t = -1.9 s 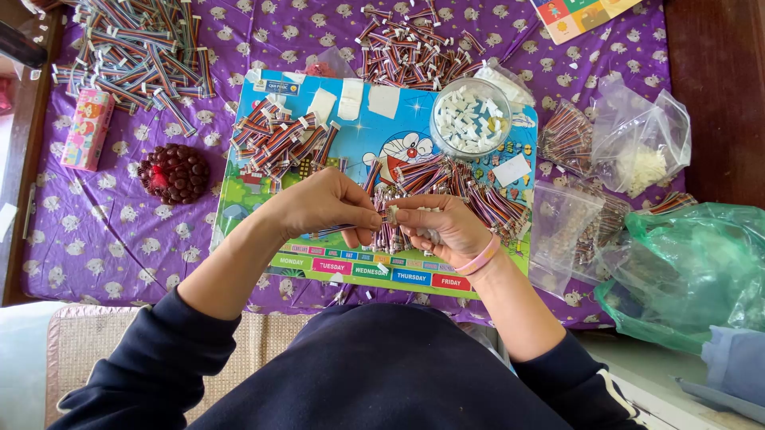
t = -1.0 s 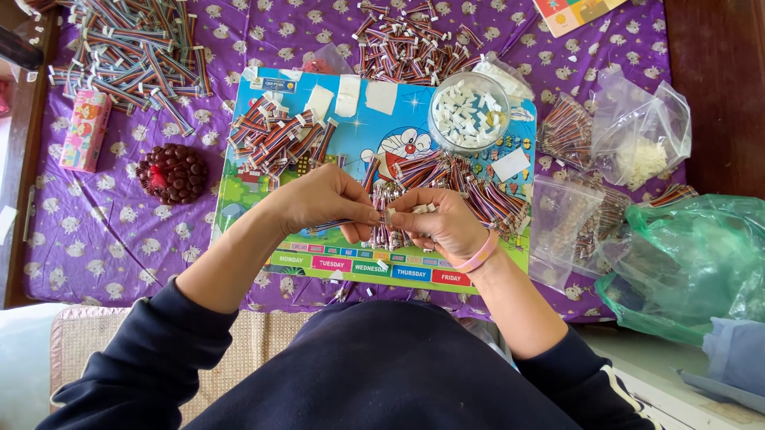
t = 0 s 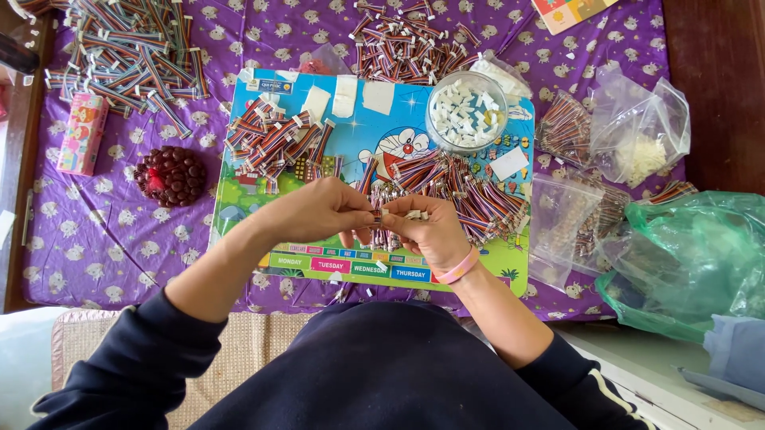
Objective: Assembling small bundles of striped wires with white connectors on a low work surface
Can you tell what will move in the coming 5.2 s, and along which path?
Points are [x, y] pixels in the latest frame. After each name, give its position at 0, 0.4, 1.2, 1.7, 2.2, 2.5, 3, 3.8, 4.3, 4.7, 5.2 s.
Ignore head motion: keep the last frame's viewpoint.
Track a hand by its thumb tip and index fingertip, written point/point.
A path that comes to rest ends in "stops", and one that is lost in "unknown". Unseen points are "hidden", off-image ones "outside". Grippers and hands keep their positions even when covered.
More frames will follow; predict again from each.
handful of white connectors: [416, 215] [414, 217] [421, 210] [420, 221] [423, 224] [414, 231] [417, 227] [423, 220] [425, 215] [423, 227] [427, 229]
striped wire bundle: [375, 217] [375, 219] [385, 195] [387, 195] hidden hidden hidden hidden hidden hidden hidden
striped wire bundle: [337, 167] [337, 167] [337, 167] [337, 167] [337, 167] [336, 175] [362, 191] [343, 212] [341, 206] [347, 215] [331, 231]
left hand: [370, 215]/[377, 231] [370, 213]/[367, 232] [380, 209]/[369, 211] [384, 208]/[374, 213] [328, 177]/[319, 176] [341, 186]/[336, 194] [381, 198]/[382, 212] [393, 206]/[399, 215] [383, 201]/[389, 202] [387, 213]/[394, 217] [384, 220]/[391, 221]
right hand: [382, 219]/[384, 213] [380, 222]/[383, 214] [387, 203]/[388, 200] [394, 205]/[392, 202] [414, 188]/[401, 195] [392, 197]/[385, 207] [375, 211]/[375, 215] [386, 187]/[381, 191] [412, 197]/[397, 192] [404, 210]/[394, 201] [398, 215]/[390, 203]

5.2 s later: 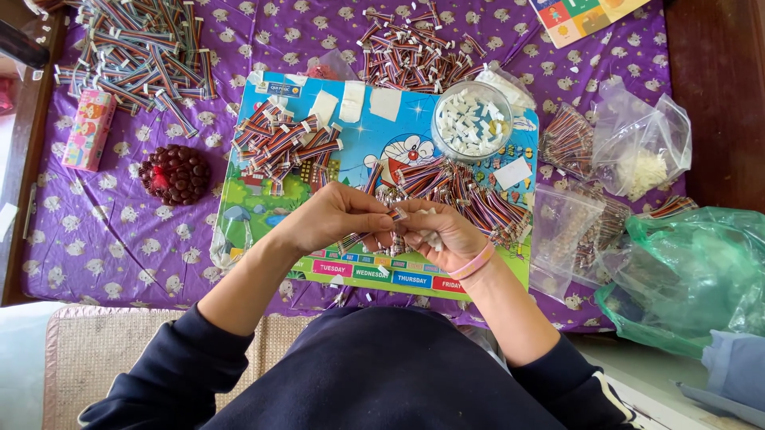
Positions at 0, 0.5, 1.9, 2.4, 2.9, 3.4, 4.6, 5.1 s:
handful of white connectors: [432, 236] [433, 228] [436, 228] [425, 219] [423, 218] [426, 210] hidden hidden
striped wire bundle: [365, 234] [360, 243] [354, 232] [368, 232] [384, 220] hidden hidden hidden
striped wire bundle: [374, 178] [374, 178] [374, 178] [374, 178] [374, 178] [374, 178] [395, 196] [401, 210]
left hand: [391, 226]/[398, 227] [391, 238]/[395, 240] [382, 236]/[384, 237] [381, 230]/[386, 238] [376, 219]/[387, 234] [355, 182]/[357, 192] [402, 205]/[406, 213] [412, 202]/[418, 214]
right hand: [403, 221]/[396, 209] [402, 222]/[393, 218] [404, 229]/[397, 219] [393, 226]/[393, 220] [389, 221]/[390, 214] [402, 203]/[399, 205] [387, 220]/[386, 222] [415, 188]/[408, 195]

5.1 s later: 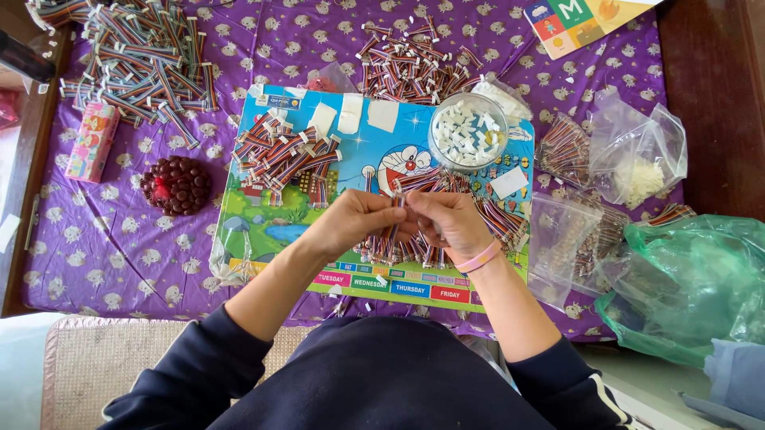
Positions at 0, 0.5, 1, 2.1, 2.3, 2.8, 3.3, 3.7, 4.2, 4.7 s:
striped wire bundle: [396, 222] [386, 232] [383, 222] [368, 240] [366, 242] [348, 244] stops
left hand: [408, 213]/[414, 225] [406, 214]/[410, 225] [406, 206]/[410, 208] [394, 232]/[398, 242] [394, 241]/[400, 248] [386, 239]/[387, 246] [383, 241]/[385, 250] [383, 241]/[386, 248] [383, 241]/[385, 245] [379, 245]/[382, 249]
right hand: [411, 199]/[405, 205] [399, 192]/[395, 197] [406, 192]/[403, 203] [407, 215]/[396, 209] [399, 220]/[387, 205] [408, 225]/[399, 222] [403, 230]/[394, 222] [405, 228]/[395, 223] [404, 229]/[394, 223] [400, 233]/[391, 223]

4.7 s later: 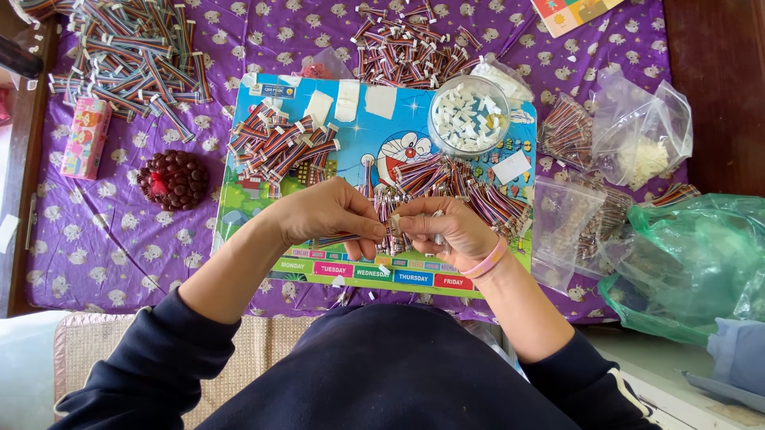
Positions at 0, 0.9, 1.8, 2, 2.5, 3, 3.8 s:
striped wire bundle: [354, 235] [356, 236] [388, 211] [388, 213] [357, 239] [351, 234] [355, 232]
left hand: [382, 236]/[384, 240] [383, 238]/[385, 239] [387, 217]/[392, 222] [386, 216]/[393, 222] [390, 227]/[397, 233] [384, 228]/[388, 232] [385, 227]/[388, 233]

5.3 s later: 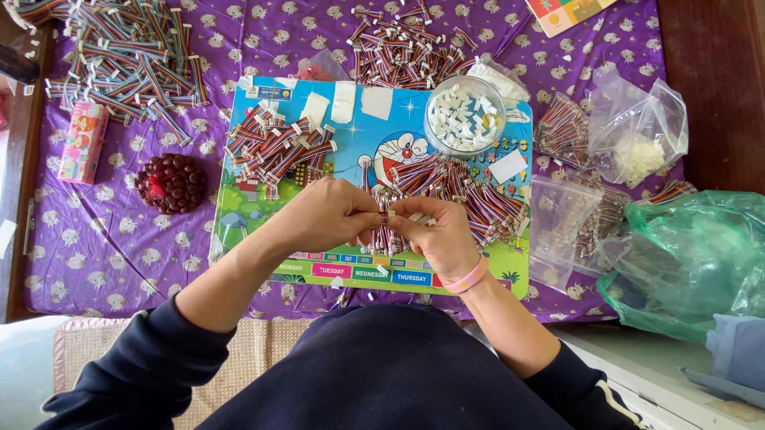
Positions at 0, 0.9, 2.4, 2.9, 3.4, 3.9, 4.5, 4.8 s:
handful of white connectors: [424, 220] [436, 225] [438, 227] [432, 218] [432, 239] [439, 232] [444, 237] [445, 239]
striped wire bundle: [365, 174] [365, 174] [387, 227] [384, 208] [376, 232] [392, 228] [375, 230] [365, 228]
left hand: [377, 213]/[378, 231] [375, 187]/[354, 193] [413, 212]/[414, 231] [395, 199]/[400, 205] [397, 224]/[404, 228] [398, 230]/[407, 233] [389, 229]/[391, 234] [386, 228]/[388, 233]
right hand: [389, 221]/[390, 214] [421, 195]/[410, 198] [402, 185]/[396, 196] [422, 190]/[393, 181] [404, 212]/[391, 208] [406, 220]/[395, 213] stops

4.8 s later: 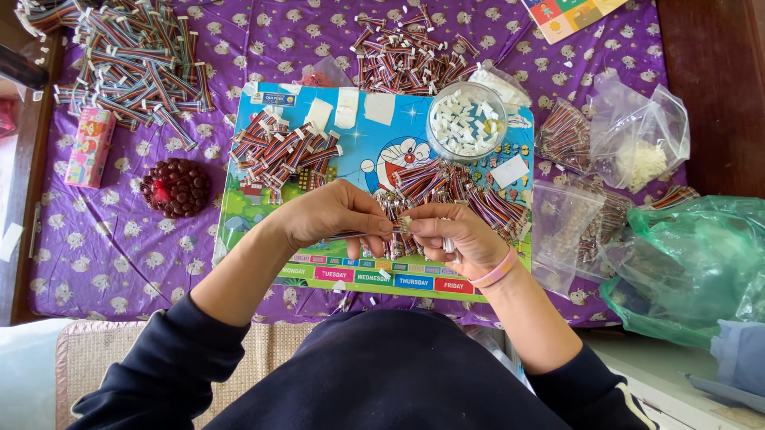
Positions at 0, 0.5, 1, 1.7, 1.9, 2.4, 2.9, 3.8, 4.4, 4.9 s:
handful of white connectors: [448, 244] [445, 239] [434, 224] [429, 226] [426, 223] [452, 216] [426, 243] [438, 232] [431, 234] [427, 235]
striped wire bundle: [368, 232] [371, 233] [393, 228] [390, 225] [388, 220] [311, 138] hidden hidden hidden hidden
striped wire bundle: hidden hidden hidden hidden hidden hidden [357, 219] [387, 217] [381, 226] [376, 240]
left hand: [389, 233]/[391, 237] [391, 232]/[395, 238] [390, 230]/[394, 243] [382, 225]/[388, 240] [384, 220]/[379, 239] [316, 144]/[311, 127] [354, 219]/[350, 229] [398, 210]/[407, 220] [398, 208]/[401, 219] [397, 230]/[401, 243]
right hand: [412, 229]/[402, 219] [409, 231]/[399, 221] [399, 230]/[397, 222] [393, 231]/[394, 224] [390, 226]/[390, 217] [444, 179]/[431, 191] [405, 214]/[396, 223] [407, 189]/[402, 206] [399, 191]/[395, 202] [404, 216]/[391, 209]

